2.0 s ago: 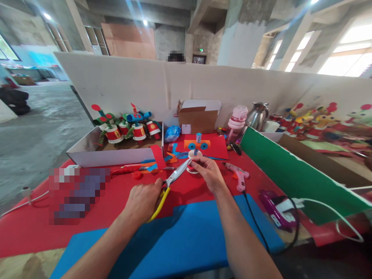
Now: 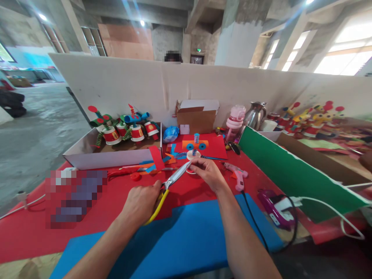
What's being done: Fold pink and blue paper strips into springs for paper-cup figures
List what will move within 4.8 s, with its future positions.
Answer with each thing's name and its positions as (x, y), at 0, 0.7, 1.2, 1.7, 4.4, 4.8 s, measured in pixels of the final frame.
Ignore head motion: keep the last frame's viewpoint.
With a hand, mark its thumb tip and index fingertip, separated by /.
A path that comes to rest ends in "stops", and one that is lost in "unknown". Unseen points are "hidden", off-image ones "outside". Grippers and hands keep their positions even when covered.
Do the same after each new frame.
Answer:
scissors with yellow and red handles: (166, 184) (167, 185) (165, 187) (169, 199) (173, 172) (168, 176)
small red paper cutout: (190, 164) (190, 165) (200, 156) (190, 158) (204, 153) (198, 154)
right hand: (188, 166)/(186, 166) (190, 165)/(188, 166) (201, 156)/(198, 153) (192, 159)/(193, 161) (207, 152)/(205, 155) (201, 154)/(200, 156)

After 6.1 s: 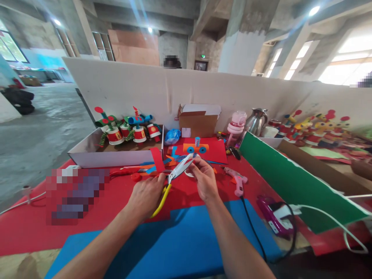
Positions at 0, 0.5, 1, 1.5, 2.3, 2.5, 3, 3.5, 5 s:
scissors with yellow and red handles: (170, 179) (169, 178) (169, 179) (169, 179) (169, 178) (169, 178) (169, 179) (169, 179) (169, 197)
small red paper cutout: (192, 159) (190, 161) (190, 162) (190, 163) (190, 161) (190, 161) (191, 161) (191, 161) (208, 156)
left hand: (162, 186)/(162, 183) (161, 186)/(161, 183) (161, 186)/(161, 183) (161, 187)/(161, 184) (159, 188)/(161, 184) (158, 188)/(161, 183) (160, 187)/(161, 183) (160, 187)/(161, 183) (156, 198)/(159, 194)
right hand: (189, 162)/(190, 163) (187, 164)/(187, 166) (187, 164)/(187, 166) (186, 164)/(187, 167) (188, 163)/(188, 165) (188, 163)/(188, 165) (190, 162)/(189, 164) (190, 162)/(190, 163) (208, 155)/(210, 155)

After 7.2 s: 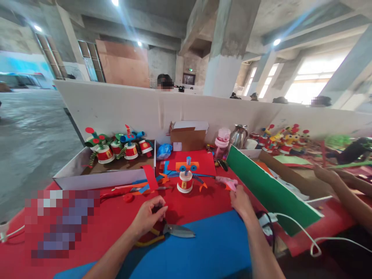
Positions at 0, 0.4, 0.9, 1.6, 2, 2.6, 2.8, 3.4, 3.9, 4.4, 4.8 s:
pink hot glue gun: (228, 184) (235, 154) (212, 149) (211, 150) (235, 171) (206, 191) (199, 193) (193, 197) stops
left hand: (171, 206)/(163, 210) (170, 206)/(163, 211) (170, 207)/(163, 213) (170, 208)/(163, 213) (169, 209)/(164, 214) (160, 205)/(165, 206) (161, 210)/(168, 208) stops

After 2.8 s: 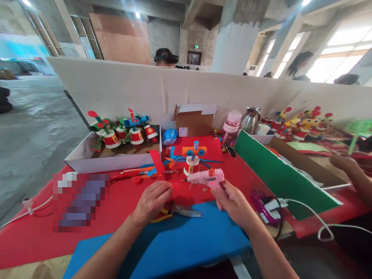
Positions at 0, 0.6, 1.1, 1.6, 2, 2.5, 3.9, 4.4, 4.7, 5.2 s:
pink hot glue gun: (209, 178) (202, 182) (202, 181) (203, 182) (204, 182) (210, 181) (234, 178) stops
small red paper cutout: (174, 188) (176, 189) (176, 188) (177, 188) (177, 188) (175, 188) (173, 168) (196, 139) (197, 141) (196, 142)
left hand: (170, 193)/(176, 191) (170, 193)/(176, 192) (171, 194)/(176, 193) (171, 194)/(176, 193) (171, 194)/(177, 193) (170, 191)/(175, 192) (171, 169)/(171, 170) (198, 138)/(192, 138) (202, 140)/(197, 139) (199, 141)/(197, 142)
right hand: (211, 188)/(209, 188) (206, 192)/(202, 179) (205, 191)/(201, 178) (207, 191)/(202, 178) (207, 192)/(202, 180) (212, 188)/(210, 189) (223, 158)/(220, 156) (194, 149)/(191, 144) (194, 149)/(191, 147) (193, 148)/(192, 149)

